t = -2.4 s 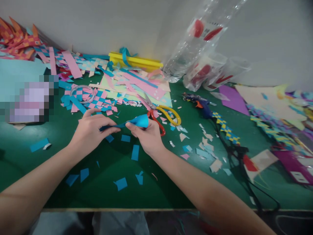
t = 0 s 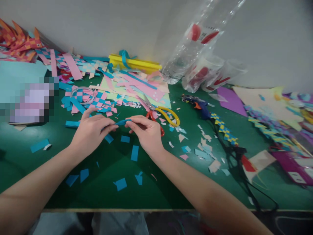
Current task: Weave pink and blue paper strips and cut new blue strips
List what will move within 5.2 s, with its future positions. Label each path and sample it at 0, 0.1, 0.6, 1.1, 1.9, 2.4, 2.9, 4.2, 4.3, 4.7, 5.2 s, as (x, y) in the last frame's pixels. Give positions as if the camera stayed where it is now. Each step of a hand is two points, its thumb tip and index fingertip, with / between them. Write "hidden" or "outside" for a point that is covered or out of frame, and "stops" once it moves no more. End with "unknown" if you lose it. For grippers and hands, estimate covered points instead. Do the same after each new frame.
folded blue paper strip: (117, 123) (118, 123) (118, 123) (119, 125) (119, 128) (118, 122) (130, 117) (140, 113) (142, 112) (145, 111) (151, 109)
left hand: (115, 124)/(115, 129) (117, 125)/(115, 130) (117, 124)/(116, 129) (119, 126)/(117, 131) (119, 129)/(116, 134) (115, 124)/(112, 130) (118, 127)/(113, 136) (117, 126)/(116, 132) stops
right hand: (127, 124)/(126, 122) (127, 124)/(127, 122) (128, 123)/(129, 124) (129, 120)/(130, 126) (124, 128)/(124, 125) (135, 114)/(136, 113) (144, 111)/(146, 103) (143, 111)/(139, 116) (145, 110)/(142, 114) (134, 116)/(134, 122) (136, 114)/(136, 119)

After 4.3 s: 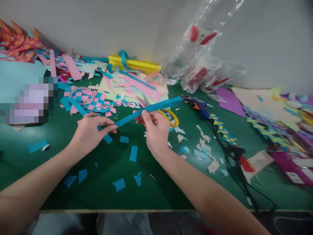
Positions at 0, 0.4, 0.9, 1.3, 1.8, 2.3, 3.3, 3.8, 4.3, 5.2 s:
folded blue paper strip: (140, 113) (144, 111) (149, 109) (150, 110) (153, 111) (151, 110) (144, 115) (140, 114) (141, 113) (138, 117)
left hand: (114, 125)/(114, 131) (115, 126)/(116, 132) (116, 127)/(116, 130) (120, 129)/(118, 135) (117, 128)/(117, 132) (117, 127)/(116, 132) (124, 134)/(119, 142) (124, 132)/(114, 138) (124, 132)/(115, 138) (123, 133)/(117, 139)
right hand: (144, 111)/(141, 115) (132, 117)/(132, 122) (135, 115)/(134, 119) (132, 116)/(134, 121) (132, 117)/(133, 121) (138, 114)/(139, 118) (128, 122)/(131, 128) (131, 119)/(132, 125) (132, 118)/(134, 125) (136, 114)/(137, 120)

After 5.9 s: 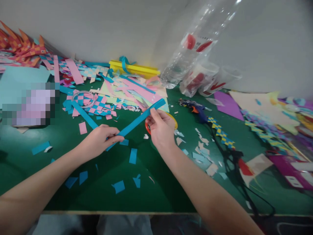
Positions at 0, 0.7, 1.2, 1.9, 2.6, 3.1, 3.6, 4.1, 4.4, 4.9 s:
folded blue paper strip: (135, 123) (133, 125) (132, 125) (131, 116) (149, 121) (134, 113) (128, 108) (107, 127) (115, 140) (104, 125)
left hand: (124, 137)/(117, 144) (121, 139)/(116, 145) (120, 138)/(113, 144) (111, 124)/(108, 130) (121, 131)/(117, 137) (113, 124)/(110, 129) (102, 112)/(97, 123) (93, 111)/(90, 100) (122, 139)/(121, 132) (117, 154)/(112, 139)
right hand: (151, 108)/(150, 113) (155, 105)/(150, 107) (155, 106)/(151, 110) (163, 104)/(160, 105) (127, 126)/(126, 128) (154, 105)/(152, 111) (158, 104)/(158, 107) (129, 135)/(121, 137) (153, 115)/(148, 113) (153, 125)/(161, 119)

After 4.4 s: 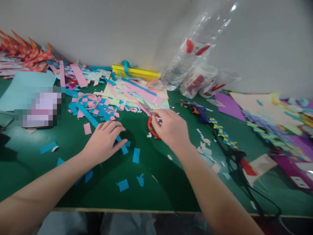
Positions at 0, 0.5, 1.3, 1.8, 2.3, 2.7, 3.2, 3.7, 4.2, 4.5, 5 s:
folded blue paper strip: (119, 140) (108, 125) (103, 130) (108, 135) (89, 133) (85, 131) (89, 135) (89, 134) (92, 136) (110, 139) (109, 137)
red and yellow scissors: (152, 116) (154, 116) (162, 106) (185, 94) (163, 112) (151, 131) (147, 134) (145, 135) (153, 126) (156, 124) (156, 129)
left hand: (126, 138)/(125, 132) (121, 153)/(116, 139) (98, 134)/(106, 127) (110, 139)/(115, 131) (117, 131)/(123, 129) (114, 130)/(119, 128) (116, 132)/(123, 133) (112, 129)/(123, 134) (112, 127)/(123, 124) (121, 129)/(122, 121) (119, 134)/(115, 135)
right hand: (155, 116)/(151, 113) (156, 126)/(163, 120) (165, 114)/(168, 108) (174, 107)/(178, 103) (157, 122)/(163, 107) (155, 139)/(151, 127) (154, 143)/(147, 131) (152, 143)/(145, 132) (157, 137)/(153, 123) (158, 133)/(158, 120) (161, 138)/(157, 125)

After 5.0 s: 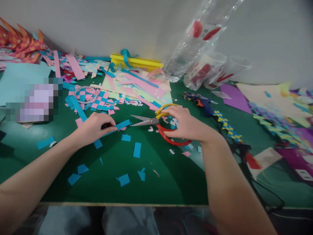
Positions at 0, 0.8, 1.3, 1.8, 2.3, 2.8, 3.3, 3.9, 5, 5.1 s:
folded blue paper strip: (108, 132) (111, 132) (111, 133) (111, 134) (111, 134) (112, 134) (112, 134) (116, 133) (117, 130) (118, 129)
red and yellow scissors: (157, 122) (148, 129) (148, 129) (144, 129) (144, 129) (147, 129) (142, 131) (145, 129) stops
left hand: (118, 128)/(114, 130) (117, 125)/(118, 126) (115, 126)/(125, 128) (111, 126)/(126, 129) (109, 126)/(125, 129) (109, 127)/(125, 129) (110, 126)/(126, 129) (116, 125)/(129, 125) (119, 122)/(132, 125) (119, 120)/(132, 123)
right hand: (162, 131)/(159, 119) (155, 135)/(148, 122) (155, 135)/(147, 123) (152, 136)/(144, 124) (152, 135)/(144, 124) (154, 134)/(147, 125) (149, 138)/(143, 128) (152, 136)/(146, 126) stops

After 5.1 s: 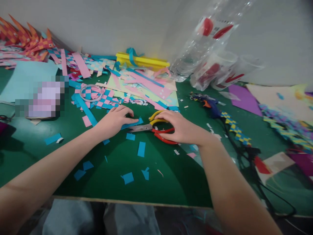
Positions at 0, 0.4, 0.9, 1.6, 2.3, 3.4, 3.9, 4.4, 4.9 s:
left hand: (124, 119)/(136, 122) (127, 113)/(139, 115) (114, 121)/(130, 123) (110, 120)/(130, 123) (114, 120)/(134, 122) (119, 116)/(135, 121) (120, 116)/(135, 121) (120, 116)/(135, 121) (124, 117)/(137, 121)

